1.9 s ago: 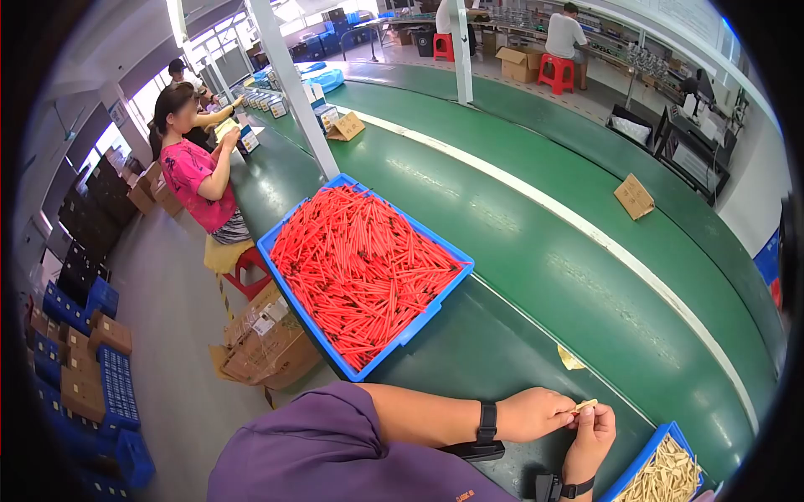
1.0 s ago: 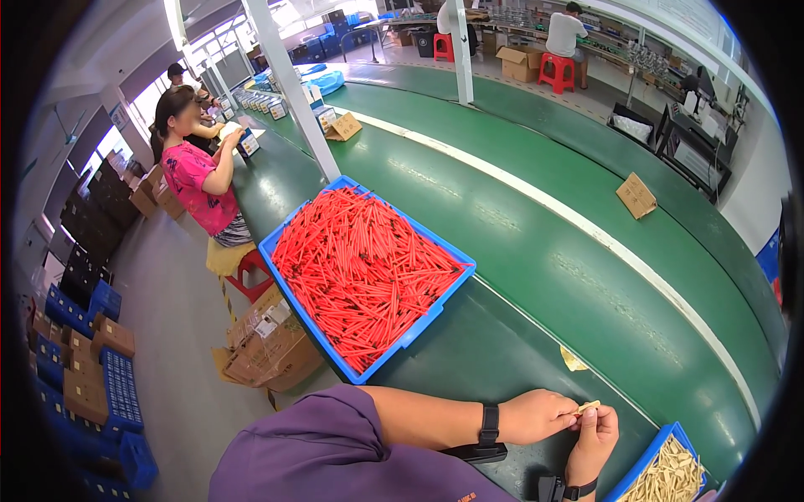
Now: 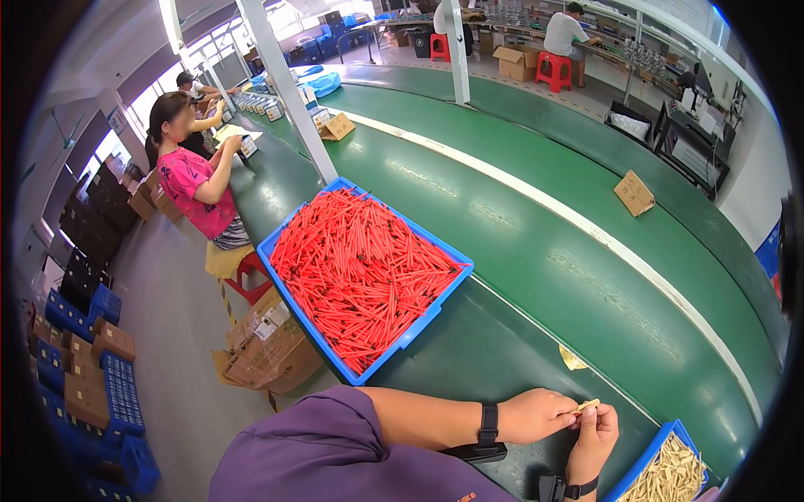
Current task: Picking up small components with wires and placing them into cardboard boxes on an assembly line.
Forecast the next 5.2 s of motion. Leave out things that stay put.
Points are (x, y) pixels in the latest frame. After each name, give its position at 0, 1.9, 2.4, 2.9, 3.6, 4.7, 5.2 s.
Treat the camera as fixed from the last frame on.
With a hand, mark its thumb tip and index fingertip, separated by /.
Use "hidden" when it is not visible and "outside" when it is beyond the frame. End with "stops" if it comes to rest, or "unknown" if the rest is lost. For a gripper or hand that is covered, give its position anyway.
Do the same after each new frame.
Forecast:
small beige spatula-shaped stick: (588, 404) (569, 393) stops
right hand: (591, 404)/(586, 410) (576, 394)/(565, 401) (575, 394)/(564, 400) unknown

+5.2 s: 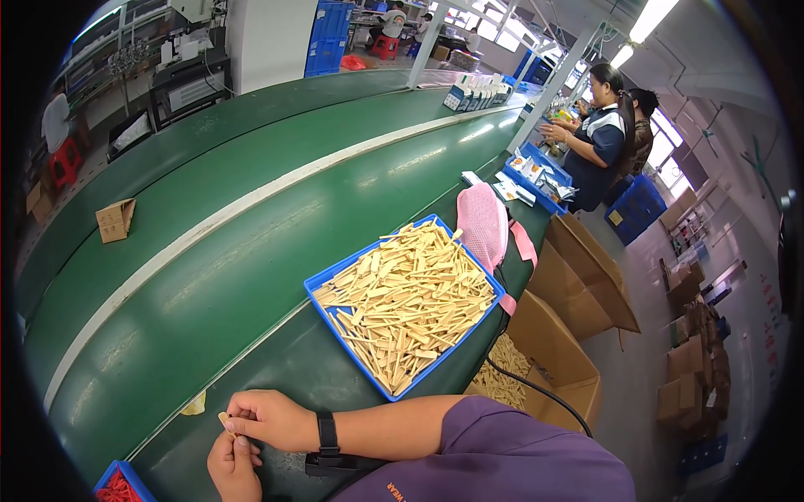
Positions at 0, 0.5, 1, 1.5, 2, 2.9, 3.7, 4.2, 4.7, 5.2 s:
small beige spatula-shaped stick: (225, 420) (226, 421) (226, 421) (226, 420) (229, 420) (249, 402) (248, 401) (248, 400) (245, 404) (242, 409)
left hand: (238, 436)/(250, 445) (238, 435)/(250, 444) (238, 436)/(251, 445) (239, 436)/(251, 441) (241, 435)/(254, 440) (257, 423)/(260, 417) (257, 423)/(261, 423) (257, 423)/(262, 425) unknown

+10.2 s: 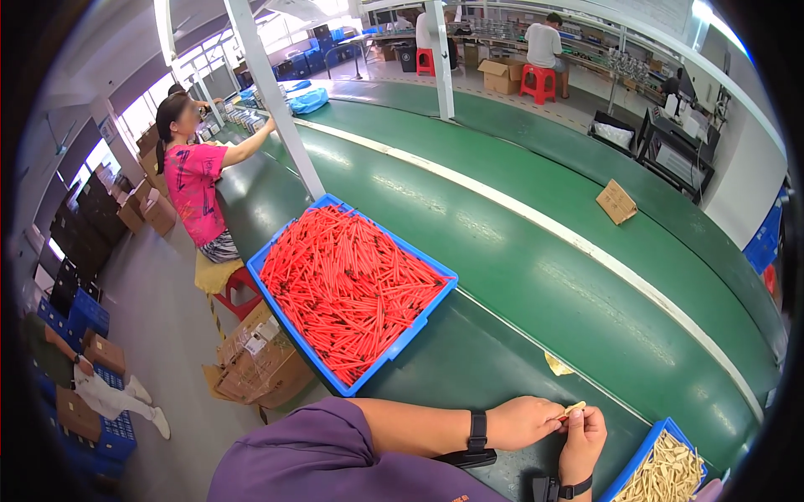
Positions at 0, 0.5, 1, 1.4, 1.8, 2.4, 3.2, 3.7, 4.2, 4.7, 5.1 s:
small beige spatula-shaped stick: (573, 409) (572, 404) (571, 405) (572, 406) (564, 403) (557, 394) (554, 393) (554, 393) (554, 394) (553, 391) (573, 409)
left hand: (557, 422)/(554, 421) (557, 420)/(557, 420) (556, 419)/(554, 418) (555, 422)/(553, 420) (547, 422)/(558, 413) (545, 413)/(540, 419) (540, 405)/(537, 416) (541, 406)/(537, 416) (539, 407)/(535, 417) (539, 410)/(538, 412) (557, 418)/(559, 413)
right hand: (577, 407)/(571, 414) (574, 406)/(569, 413) (574, 405)/(569, 411) (572, 407)/(569, 412) (564, 408)/(557, 408) (562, 397)/(554, 408) (558, 398)/(555, 406) (553, 400)/(551, 406) (557, 400)/(553, 408) (555, 400)/(550, 404) (566, 413)/(565, 412)

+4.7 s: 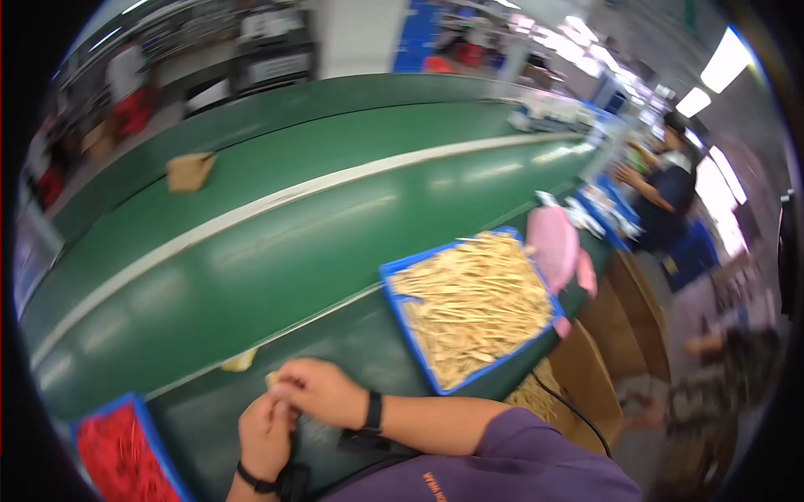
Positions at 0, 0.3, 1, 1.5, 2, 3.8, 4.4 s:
small beige spatula-shaped stick: (273, 380) (304, 370) (301, 366) (300, 366) (301, 366) (300, 368) (290, 375)
left hand: (285, 402)/(292, 400) (301, 391)/(303, 382) (304, 388)/(306, 388) (304, 388)/(307, 389) (305, 388)/(308, 389) (305, 389)/(308, 391) (295, 398)/(299, 390)
right hand: (279, 387)/(284, 390) (304, 378)/(305, 376) (300, 368)/(308, 370) unknown

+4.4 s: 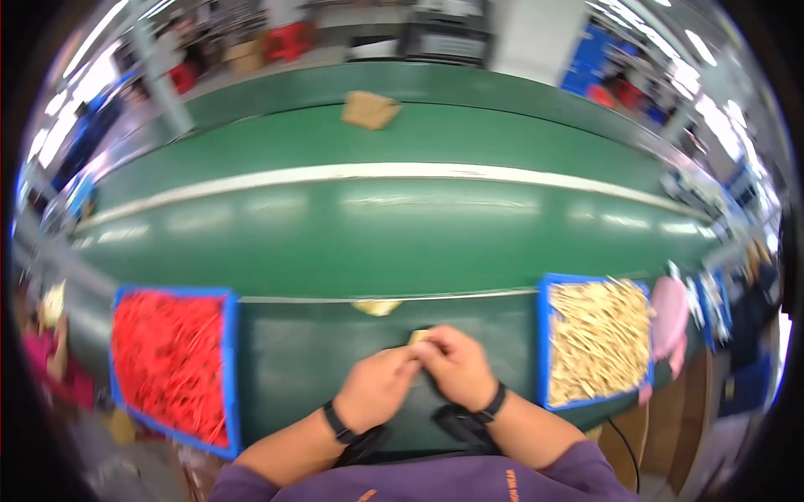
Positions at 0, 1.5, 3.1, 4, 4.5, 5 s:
small beige spatula-shaped stick: (417, 338) (400, 337) stops
left hand: (413, 362)/(419, 355) (400, 358)/(403, 363) stops

